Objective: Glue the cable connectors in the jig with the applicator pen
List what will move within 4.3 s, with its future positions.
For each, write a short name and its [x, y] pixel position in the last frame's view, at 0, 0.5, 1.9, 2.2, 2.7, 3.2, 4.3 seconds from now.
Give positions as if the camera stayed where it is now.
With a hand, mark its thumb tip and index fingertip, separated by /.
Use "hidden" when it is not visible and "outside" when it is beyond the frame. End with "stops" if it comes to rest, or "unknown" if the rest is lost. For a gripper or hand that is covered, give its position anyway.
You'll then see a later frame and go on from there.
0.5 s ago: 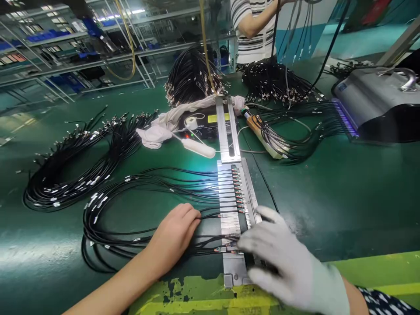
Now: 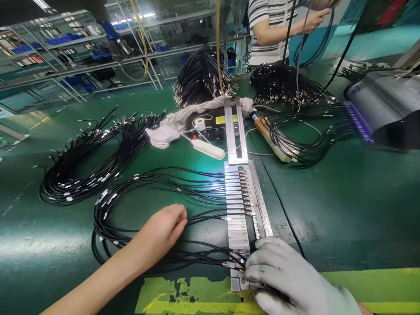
bunch of black cables with white labels: [148, 219] [146, 214] [168, 199] [159, 208] [154, 217] [154, 212] [159, 206]
left hand: [185, 219]/[181, 228] [185, 217]/[185, 214] [219, 225]/[236, 217] [227, 235]/[240, 226] [213, 234]/[219, 235] [226, 236]/[232, 228] [220, 235]/[238, 223]
right hand: [263, 287]/[246, 287] [262, 285]/[246, 286] [276, 205]/[270, 205] stops

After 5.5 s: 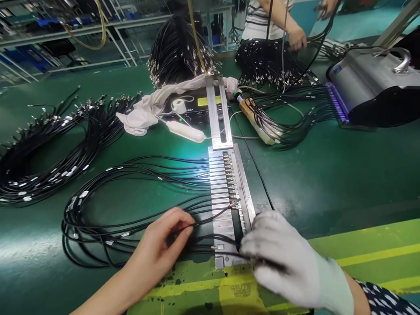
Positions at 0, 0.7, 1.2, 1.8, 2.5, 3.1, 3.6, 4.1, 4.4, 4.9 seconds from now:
bunch of black cables with white labels: [121, 210] [134, 196] [137, 194] [116, 212] [118, 218] [118, 216] [121, 219] [111, 210] [119, 199] [136, 188]
left hand: [191, 229]/[193, 231] [199, 219]/[220, 212] [196, 228]/[220, 213] [200, 236]/[204, 236] [194, 224]/[212, 210] [198, 220]/[213, 210] [177, 259]/[180, 261] [175, 223]/[184, 212] [202, 216]/[215, 209] [204, 220]/[221, 208]
right hand: [257, 275]/[243, 264] [260, 192]/[254, 190] [258, 192]/[251, 185] [240, 188]/[235, 180] [252, 198]/[246, 190] [249, 192]/[243, 189] [245, 235]/[235, 221] [240, 267]/[231, 258] [258, 216]/[252, 199] [262, 193]/[256, 186]

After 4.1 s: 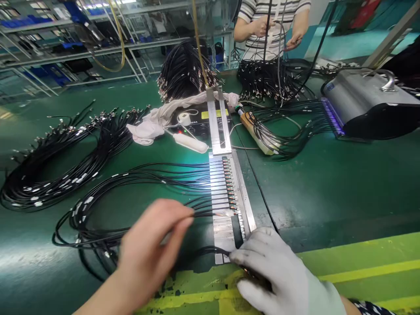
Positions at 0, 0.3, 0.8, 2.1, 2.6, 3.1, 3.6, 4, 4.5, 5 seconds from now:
bunch of black cables with white labels: [121, 214] [127, 205] [142, 195] [127, 215] [134, 207] [142, 201] [141, 202] [141, 199] [130, 215] [128, 216]
left hand: [178, 228]/[187, 217] [204, 223]/[216, 217] [205, 227]/[222, 216] [209, 243]/[214, 243] [213, 233]/[214, 229] [205, 229]/[221, 221] [206, 226]/[227, 221] [205, 232]/[223, 222] [212, 256]/[223, 242] [208, 255]/[215, 255]
right hand: [240, 275]/[231, 266] [257, 224]/[252, 208] [262, 202]/[256, 195] [260, 201]/[254, 200] [259, 200]/[254, 200] [260, 201]/[255, 200] [259, 200]/[255, 199] [259, 200]/[255, 200] [262, 204]/[256, 204] [263, 207]/[257, 206]

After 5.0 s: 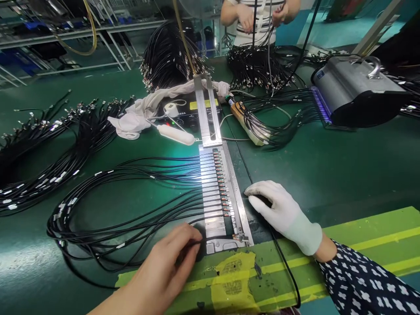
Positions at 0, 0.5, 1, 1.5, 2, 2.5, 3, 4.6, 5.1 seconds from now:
bunch of black cables with white labels: [112, 214] [114, 208] [116, 206] [119, 201] [117, 209] [118, 214] [118, 209] [107, 227] [107, 194]
left hand: [198, 247]/[205, 247] [196, 229]/[204, 221] [199, 231]/[206, 225] [196, 237]/[214, 223] [211, 230]/[227, 221] [196, 263]/[213, 242] [188, 245]/[209, 231] [212, 254]/[209, 247] unknown
right hand: [253, 198]/[247, 197] [252, 196]/[247, 198] [251, 195]/[247, 198] [251, 194]/[247, 197] [251, 193]/[247, 196] [253, 200]/[249, 201] [253, 199]/[249, 202] [224, 180]/[223, 171] [224, 179]/[222, 174]

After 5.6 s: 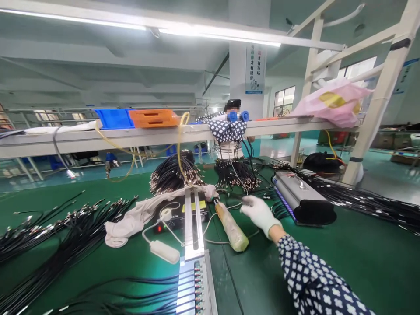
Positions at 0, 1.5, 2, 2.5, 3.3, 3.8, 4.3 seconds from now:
glue applicator pen: [217, 201] hidden hidden [349, 240] [321, 256] [253, 253] [248, 266]
tape-wrapped brown pen sleeve: [232, 227] hidden hidden [236, 303] [238, 221] stops

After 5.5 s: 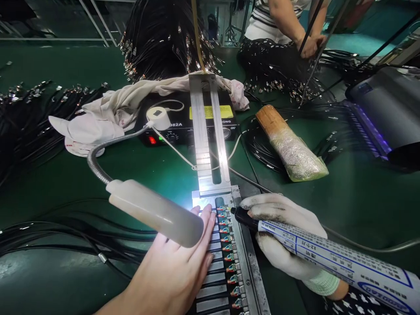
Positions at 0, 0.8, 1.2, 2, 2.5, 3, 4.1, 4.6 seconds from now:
glue applicator pen: [325, 255] [325, 253] [325, 253] [330, 257] [332, 257] [325, 252] [326, 253] [339, 271]
right hand: [261, 227]/[250, 220] [259, 227]/[249, 220] [261, 227]/[250, 218] [264, 231]/[252, 224] [264, 231]/[251, 222] [262, 227]/[250, 218] [260, 226]/[250, 217] [266, 241]/[257, 231]

